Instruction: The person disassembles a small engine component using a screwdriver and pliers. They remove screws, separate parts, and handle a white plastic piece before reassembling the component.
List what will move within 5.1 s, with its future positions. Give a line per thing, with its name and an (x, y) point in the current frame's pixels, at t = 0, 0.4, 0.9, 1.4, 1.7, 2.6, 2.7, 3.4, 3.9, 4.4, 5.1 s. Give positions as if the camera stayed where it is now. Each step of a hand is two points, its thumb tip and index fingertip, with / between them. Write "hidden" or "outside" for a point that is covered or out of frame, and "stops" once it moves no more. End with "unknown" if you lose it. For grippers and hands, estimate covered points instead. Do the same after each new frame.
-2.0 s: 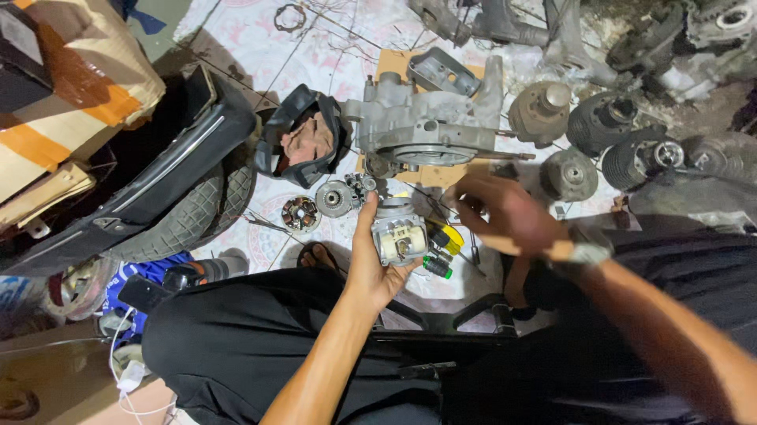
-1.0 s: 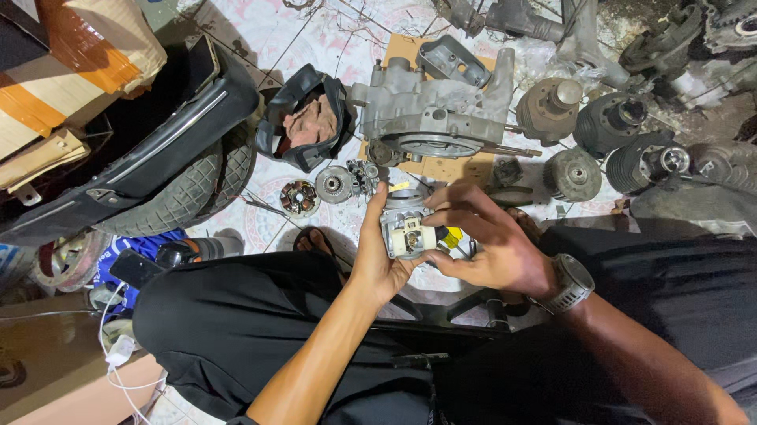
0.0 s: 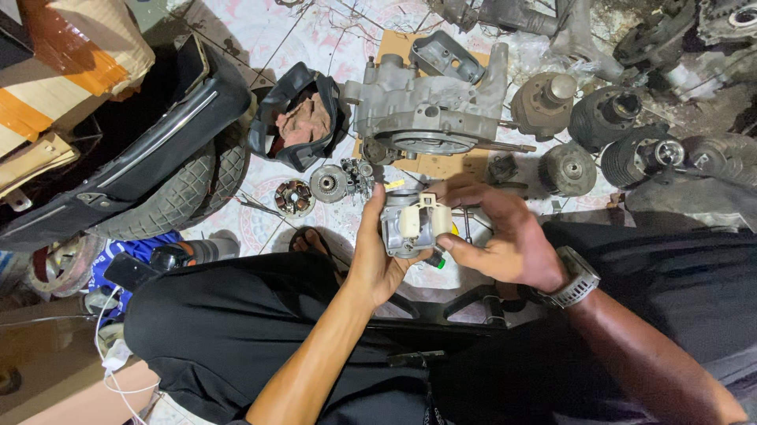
grey metal carburetor body: (405, 222) (410, 223) (416, 237) (421, 245) (422, 246) (417, 247) (418, 247) (394, 208) (398, 208) (405, 217) (430, 242)
white plastic carburetor float: (425, 218) (430, 213) (434, 210) (430, 218) (428, 222) (427, 226) (426, 227) (421, 228) (425, 231) (437, 225) (449, 190)
left hand: (382, 182)/(424, 203) (392, 185)/(405, 183) (386, 190)/(416, 182) (417, 214)/(420, 194) (423, 215)/(427, 199) (426, 219)/(426, 211) (427, 220)/(424, 212) (427, 222)/(422, 211) (430, 223)/(427, 216) (427, 220)/(427, 213) (436, 225)/(436, 216)
right hand: (438, 240)/(445, 206) (445, 237)/(454, 202) (443, 235)/(455, 201) (442, 239)/(450, 204) (440, 243)/(448, 208) (440, 249)/(445, 212) (440, 252)/(447, 216) (433, 253)/(447, 226) (436, 254)/(449, 225) (448, 247)/(457, 209) (452, 214)/(474, 182)

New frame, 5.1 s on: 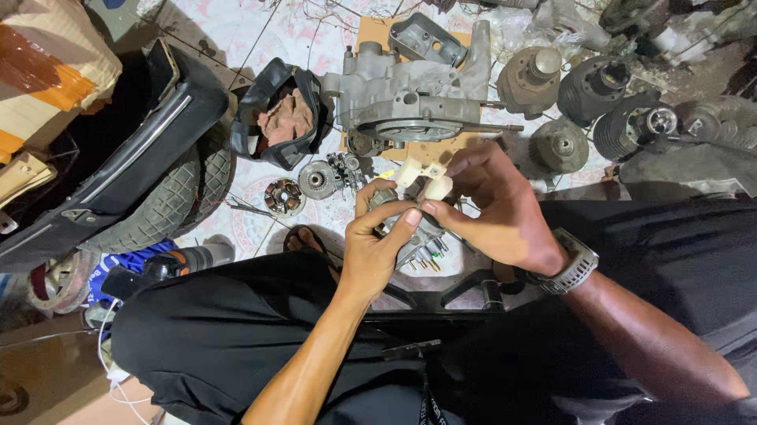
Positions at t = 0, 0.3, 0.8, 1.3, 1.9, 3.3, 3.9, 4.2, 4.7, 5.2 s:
grey metal carburetor body: (412, 234) (409, 235) (380, 215) (379, 217) (382, 218) (379, 219) (369, 219) (371, 220) stops
white plastic carburetor float: (423, 179) (420, 182) (419, 186) (418, 196) (407, 194) (418, 209) (411, 215) (414, 218) (416, 210) (412, 201)
left hand: (417, 216)/(416, 206) (419, 216)/(417, 205) (400, 206)/(394, 193) (409, 217)/(398, 195) (395, 209)/(388, 190) (369, 209)/(387, 183) (398, 230)/(391, 192) (403, 236)/(395, 197) (405, 231)/(398, 202) (405, 222)/(393, 201)
right hand: (429, 204)/(448, 170) (429, 206)/(444, 173) (432, 214)/(438, 180) (431, 222)/(429, 186) (442, 219)/(427, 192) (434, 217)/(416, 182) (425, 226)/(407, 182) (426, 232)/(409, 180) (439, 208)/(434, 226) (424, 210)/(432, 204)

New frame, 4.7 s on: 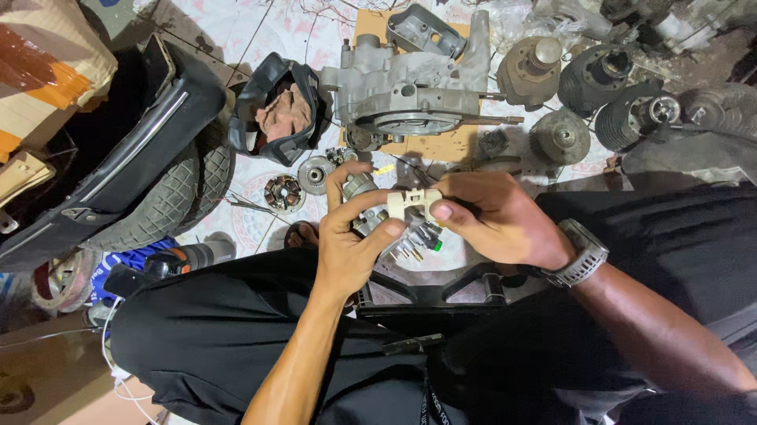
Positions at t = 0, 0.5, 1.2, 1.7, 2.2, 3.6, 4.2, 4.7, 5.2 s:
white plastic carburetor float: (414, 203) (410, 194) (413, 207) (411, 209) (411, 209) (415, 209) (411, 217) (417, 227) (401, 231)
left hand: (403, 224)/(396, 196) (404, 215)/(392, 194) (425, 230)/(406, 205) (425, 231)/(406, 205) (425, 231)/(408, 207) (421, 219)/(405, 194) (421, 225)/(396, 193) (416, 217)/(407, 193) (406, 219)/(403, 209)
right hand: (437, 200)/(433, 219) (422, 202)/(430, 196) (428, 202)/(431, 208) (424, 209)/(427, 202) (424, 212)/(426, 199) (431, 204)/(421, 191) (438, 213)/(419, 198) (440, 214)/(424, 204) (434, 235)/(437, 210)

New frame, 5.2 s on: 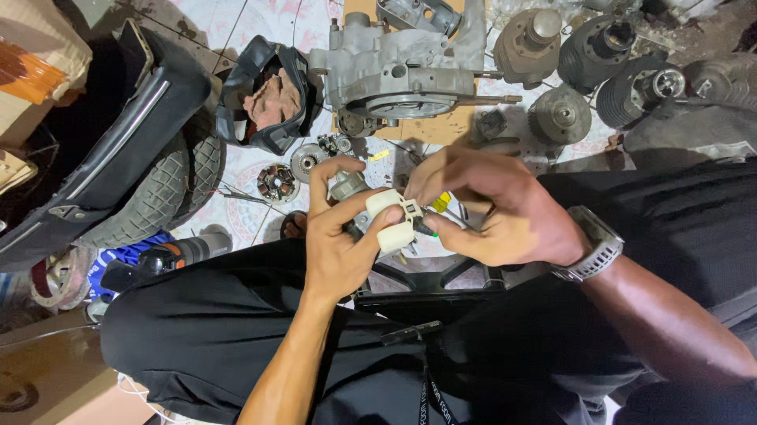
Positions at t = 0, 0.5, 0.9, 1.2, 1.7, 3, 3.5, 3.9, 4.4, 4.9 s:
grey metal carburetor body: (358, 207) (376, 221) (380, 221) (381, 221) (372, 214) (356, 213) (355, 218) (360, 219) (349, 210) (334, 199)
white plastic carburetor float: (393, 221) (399, 228) (401, 230) (401, 232) (402, 241) (406, 242) (415, 223) (410, 207) (399, 196) (444, 119)
left hand: (397, 208)/(394, 197) (410, 220)/(408, 216) (412, 221)/(410, 217) (413, 225)/(411, 220) (410, 227)/(410, 205) (405, 235)/(394, 202) (394, 245)/(389, 191) (395, 241)/(391, 203) (392, 223)/(380, 190) (288, 165)/(291, 148)
right hand: (426, 225)/(428, 199) (424, 245)/(430, 224) (428, 223)/(425, 219) (431, 213)/(422, 218) (429, 253)/(445, 224) (434, 241)/(430, 214) (440, 221)/(420, 210) (438, 218)/(423, 230) (425, 197)/(417, 218) (475, 135)/(458, 122)

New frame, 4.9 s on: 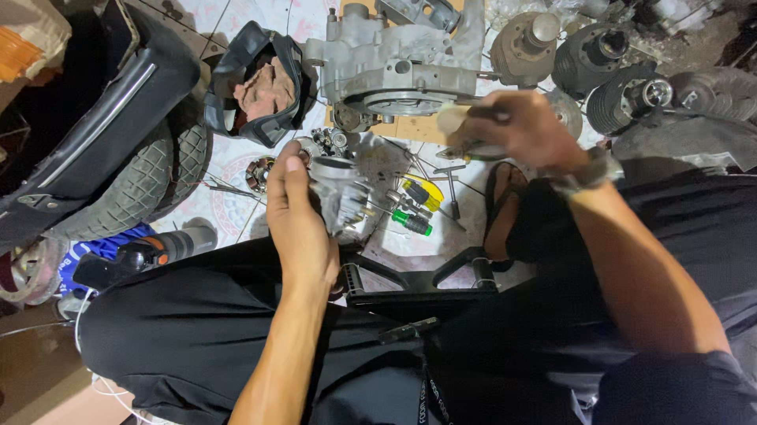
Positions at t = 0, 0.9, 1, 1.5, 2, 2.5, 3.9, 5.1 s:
grey metal carburetor body: (339, 198) (345, 182) (349, 178) (351, 179) (354, 183) (361, 180) (357, 180) (354, 182)
white plastic carburetor float: (453, 120) (437, 131) (436, 130) (435, 130) (435, 130) (435, 130) (435, 130) hidden
yellow and black screwdriver: (420, 195) (420, 195) (420, 195) (420, 195) (420, 195) (420, 195) (420, 195) (421, 143)
left hand: (294, 162)/(295, 144) (307, 148)/(320, 145) (312, 145)/(323, 142) (315, 144)/(328, 142) (321, 148)/(333, 145) (333, 146)/(343, 143) (309, 149)/(348, 145) (309, 152)/(333, 161)
right hand: (486, 138)/(467, 124) (441, 138)/(445, 131) (441, 134)/(445, 129) (461, 133)/(461, 128) (450, 142)/(452, 136) (450, 137)/(454, 135) (430, 169)/(434, 172) (405, 161)/(400, 126)

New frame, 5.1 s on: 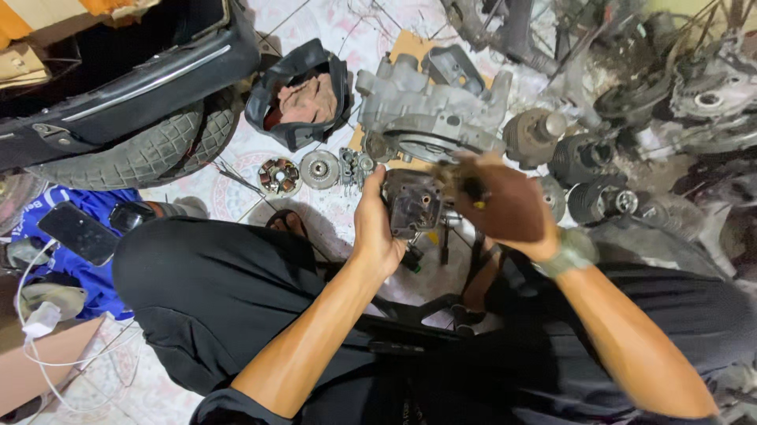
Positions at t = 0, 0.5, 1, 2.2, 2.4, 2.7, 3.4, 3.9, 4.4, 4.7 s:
grey metal carburetor body: (414, 204) (400, 196) (398, 195) (403, 197) (405, 197) (405, 197) (392, 196) (331, 207) (304, 214) (298, 240)
yellow and black screwdriver: (471, 188) (655, 187) (624, 208) (583, 208) (584, 207) (585, 209) (541, 218) (411, 216) (367, 204) (361, 218)
left hand: (382, 167)/(400, 181) (373, 161)/(402, 161) (375, 161)/(403, 163) (379, 166)/(400, 167) (382, 165)/(405, 165) (381, 164)/(402, 166) (365, 168)/(388, 168) (295, 188)/(318, 181) (268, 195)/(290, 190) (256, 227)/(279, 219)
right hand: (454, 199)/(459, 169) (680, 220)/(752, 150) (607, 229)/(634, 170) (574, 229)/(586, 172) (574, 223)/(621, 174) (577, 227)/(621, 175) (532, 239)/(553, 191) (403, 218)/(423, 166) (373, 211)/(390, 149) (370, 216)/(378, 163)

